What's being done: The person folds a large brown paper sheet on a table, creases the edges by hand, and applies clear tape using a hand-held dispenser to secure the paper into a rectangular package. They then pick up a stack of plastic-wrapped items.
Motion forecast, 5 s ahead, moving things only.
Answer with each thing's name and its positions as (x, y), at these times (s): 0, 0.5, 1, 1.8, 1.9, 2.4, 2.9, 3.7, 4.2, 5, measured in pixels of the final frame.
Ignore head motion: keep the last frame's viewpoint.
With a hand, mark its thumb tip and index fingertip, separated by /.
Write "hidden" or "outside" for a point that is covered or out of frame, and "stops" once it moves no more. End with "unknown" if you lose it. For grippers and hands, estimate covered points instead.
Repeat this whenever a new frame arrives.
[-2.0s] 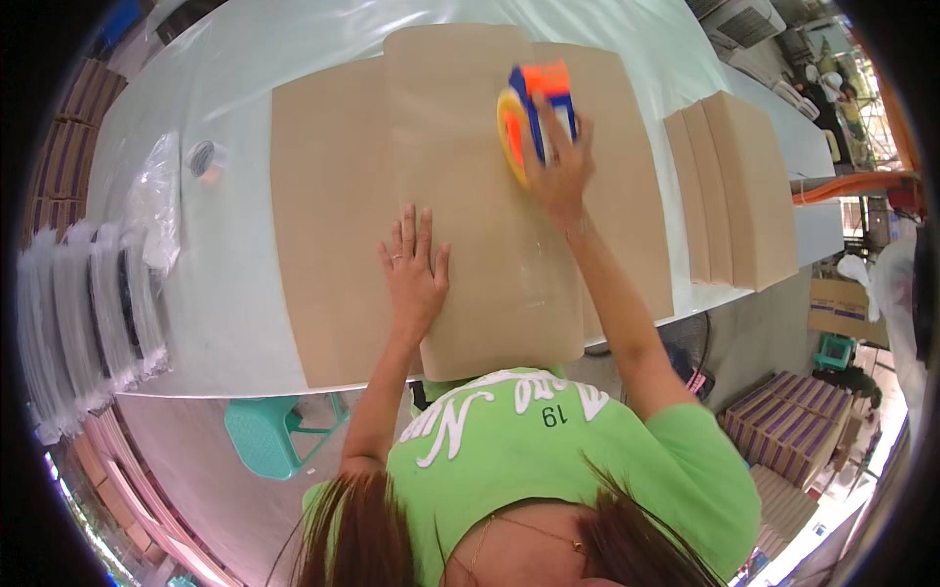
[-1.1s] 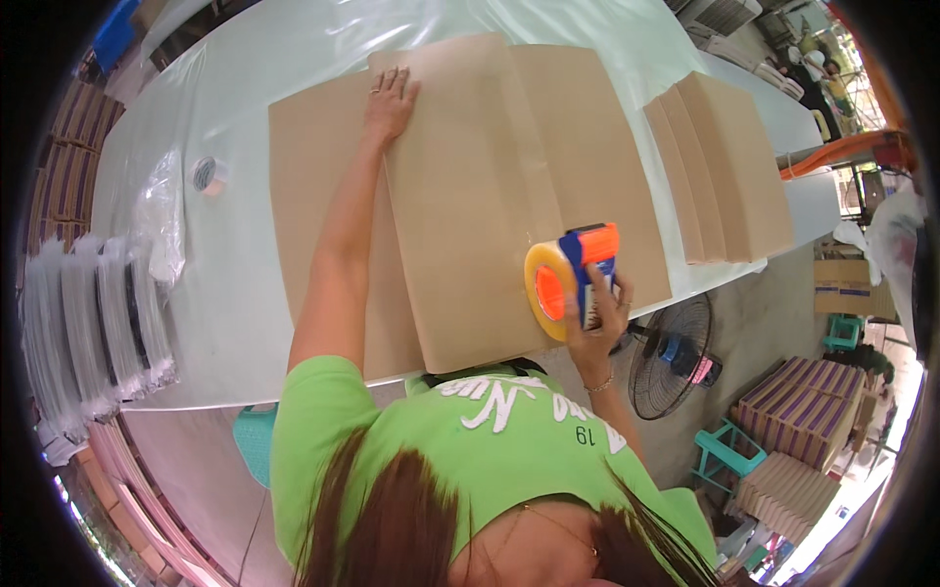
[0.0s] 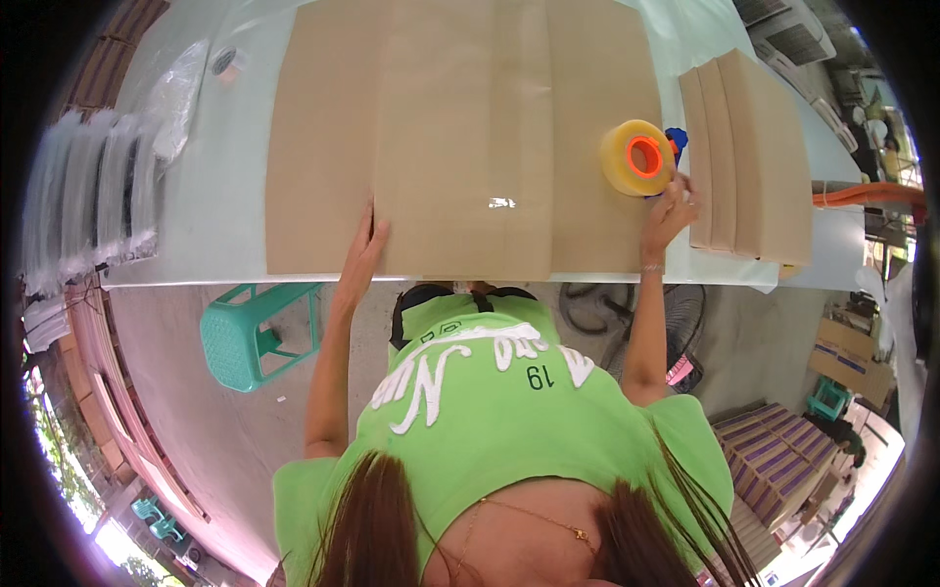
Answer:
brown paper-wrapped package: (463, 135) (467, 143) (463, 131) (469, 122) (469, 122) (474, 109) (472, 113) (483, 110) (477, 113) (467, 115)
left hand: (383, 218)/(371, 197) (372, 208)/(383, 184) (376, 231)/(395, 200) (368, 243)/(384, 241) (358, 231)/(362, 216) (396, 199)/(415, 150) (420, 193)/(377, 158) (413, 256)/(432, 231) (402, 260)/(426, 239) (389, 270)/(411, 241)
right hand: (667, 183)/(675, 168) (580, 202)/(571, 177) (572, 229)/(553, 207) (567, 243)/(564, 232) (589, 234)/(593, 218) (564, 201)/(544, 152) (533, 198)/(566, 164) (546, 251)/(533, 237) (542, 255)/(524, 236) (512, 269)/(491, 254)

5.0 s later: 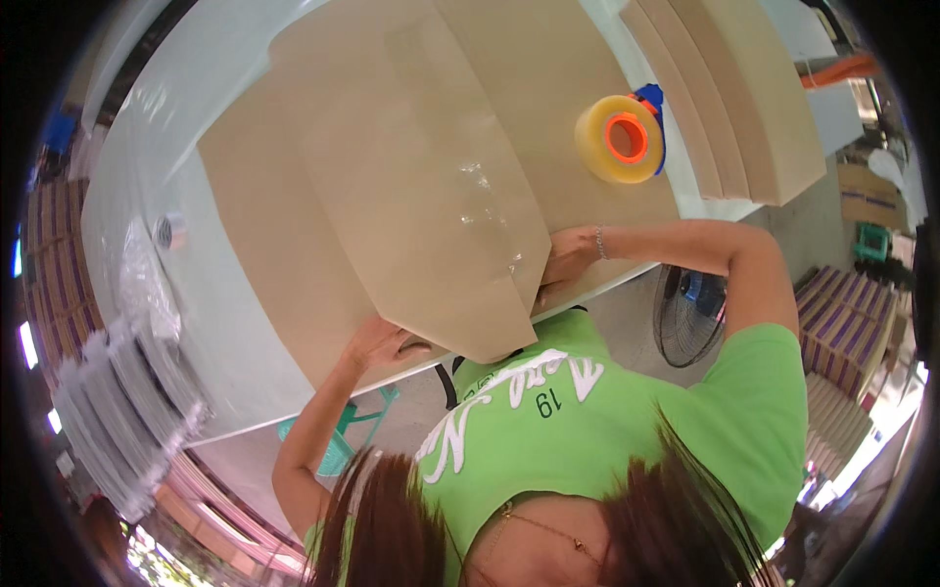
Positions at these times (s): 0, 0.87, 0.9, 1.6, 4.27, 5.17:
left hand: (426, 351)/(432, 315) (477, 352)/(469, 326) (478, 356)/(469, 329) (447, 341)/(418, 296) (459, 333)/(456, 289) (447, 334)/(442, 295)
right hand: (536, 303)/(511, 294) (496, 354)/(472, 332) (499, 359)/(475, 339) (518, 305)/(505, 265) unknown

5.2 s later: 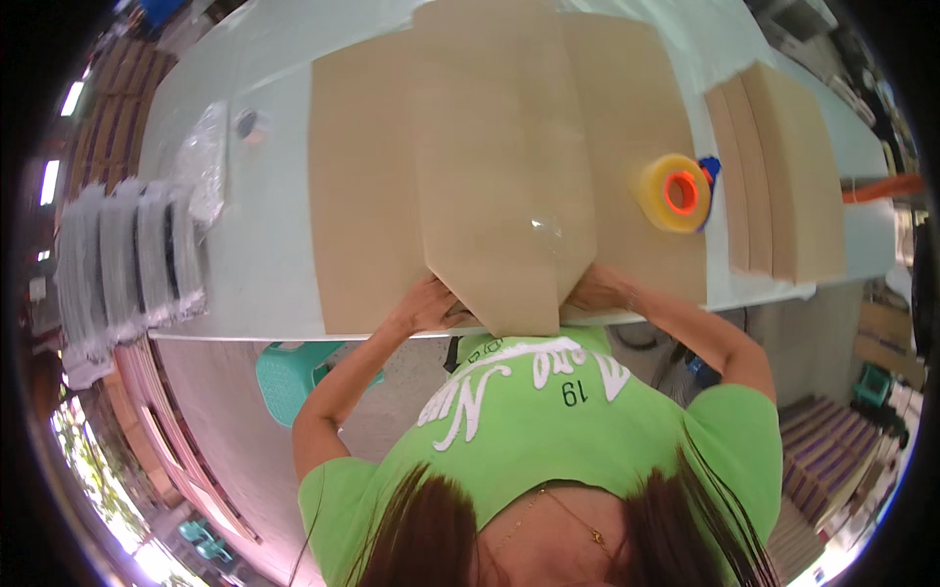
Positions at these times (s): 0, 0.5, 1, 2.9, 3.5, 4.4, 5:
left hand: (468, 318)/(477, 280) (491, 320)/(491, 279) (492, 316)/(501, 277) (480, 310)/(451, 257) (509, 347)/(500, 305) (430, 238)/(451, 251) (457, 256)/(463, 260)

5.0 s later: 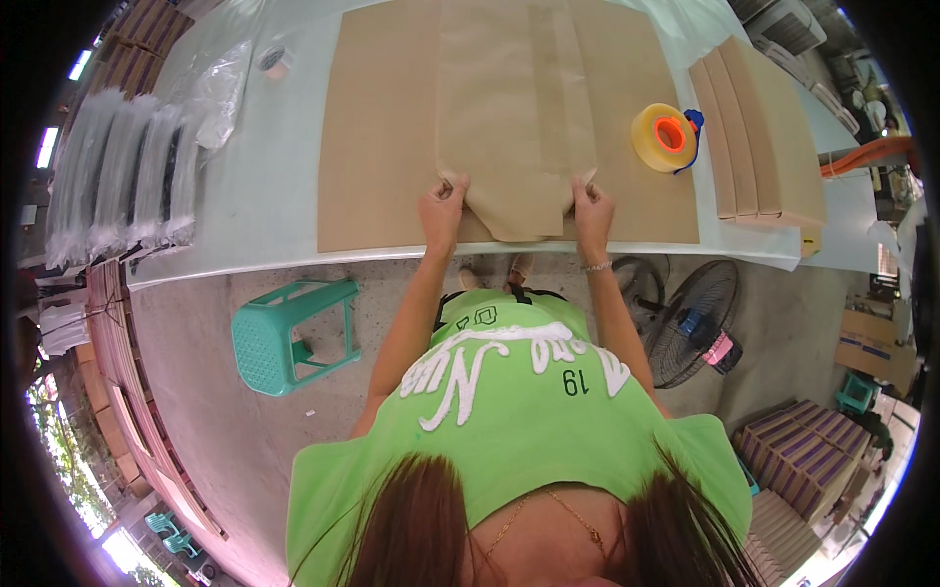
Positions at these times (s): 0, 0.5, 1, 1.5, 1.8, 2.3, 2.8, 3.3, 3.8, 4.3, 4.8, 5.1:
brown paper-wrapped package: (517, 114) (513, 112) (511, 116) (511, 116) (516, 117) (519, 118) (522, 123) (515, 108) (509, 102) stops
left hand: (464, 175)/(468, 184) (488, 214)/(487, 224) (496, 223)/(498, 229) (455, 206)/(447, 180) (463, 212)/(458, 181) (493, 258)/(496, 228) (481, 245)/(477, 207) (486, 255)/(481, 221) (458, 218)/(447, 181) (425, 180)/(411, 156) (433, 168)/(424, 156) (439, 179)/(426, 162)
right hand: (576, 176)/(571, 199) (562, 202)/(549, 213) (556, 212)/(557, 227) (580, 212)/(580, 202) (577, 213)/(575, 191) (550, 254)/(550, 243) (558, 238)/(559, 220) (533, 248)/(537, 232) (530, 215)/(539, 188) (573, 187)/(587, 171) (571, 175)/(574, 167) (565, 186)/(575, 168)

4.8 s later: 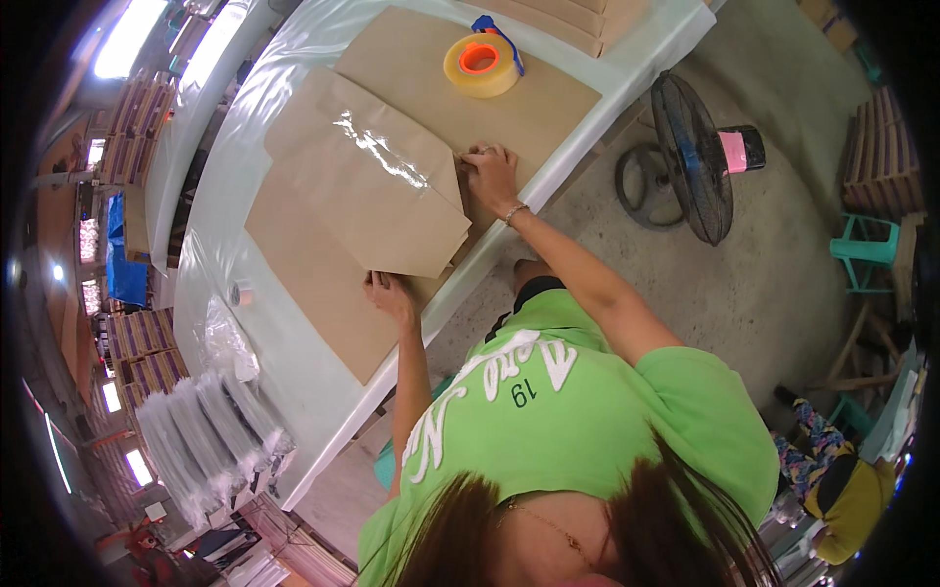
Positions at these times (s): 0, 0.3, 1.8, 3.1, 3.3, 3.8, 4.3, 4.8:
brown paper-wrapped package: (370, 173) (375, 173) (385, 166) (389, 168) (389, 165) (387, 177) (375, 178) (375, 181)
left hand: (383, 264)/(374, 260) (396, 265)/(380, 262) (410, 257)/(356, 230) (418, 264)/(357, 234) (416, 262)/(361, 235) (404, 265)/(362, 250) (396, 275)/(361, 257) (395, 285)/(362, 263)
right hand: (465, 166)/(461, 159) (472, 179)/(463, 159) (490, 160)/(452, 127) (500, 157)/(465, 127) (498, 160)/(463, 130) (486, 175)/(449, 131) (478, 180)/(437, 132) (470, 189)/(436, 136)

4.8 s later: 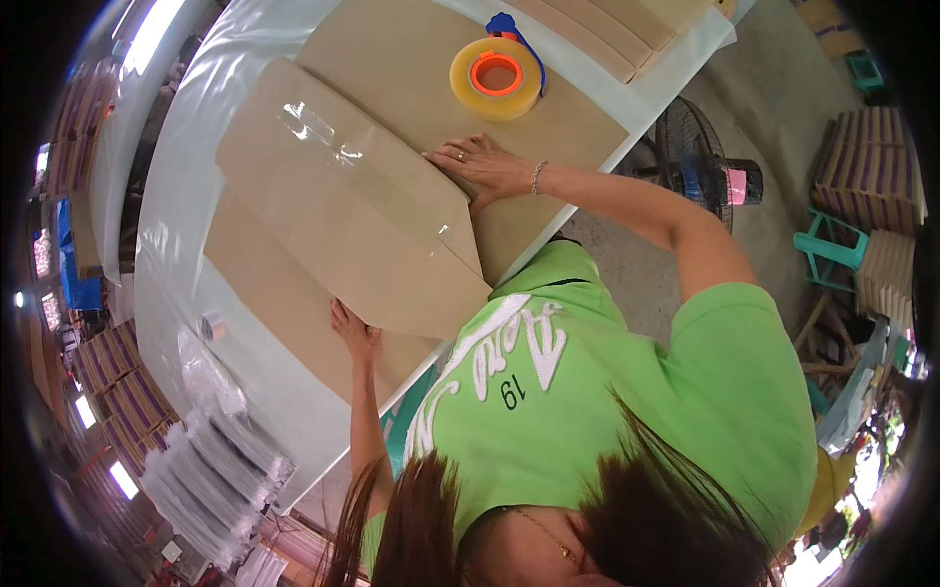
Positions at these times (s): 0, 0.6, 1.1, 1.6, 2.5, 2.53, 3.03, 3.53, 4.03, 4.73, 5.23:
brown paper-wrapped package: (352, 205) (349, 207) (350, 205) (354, 203) (356, 201) (355, 201) (360, 203) (365, 209) (369, 214) (379, 212) (370, 207)
left hand: (385, 317)/(342, 290) (401, 320)/(376, 314) (417, 321)/(401, 303) (424, 320)/(415, 299) (439, 312)/(426, 287) (440, 312)/(427, 287) (456, 312)/(434, 285) (468, 301)/(444, 276) (485, 303)/(455, 275) (466, 315)/(410, 289) (476, 303)/(410, 282)
right hand: (466, 218)/(427, 156) (484, 230)/(465, 194) (487, 248)/(457, 231) (487, 256)/(459, 241) (484, 259)/(443, 256) (485, 258)/(443, 256) unknown

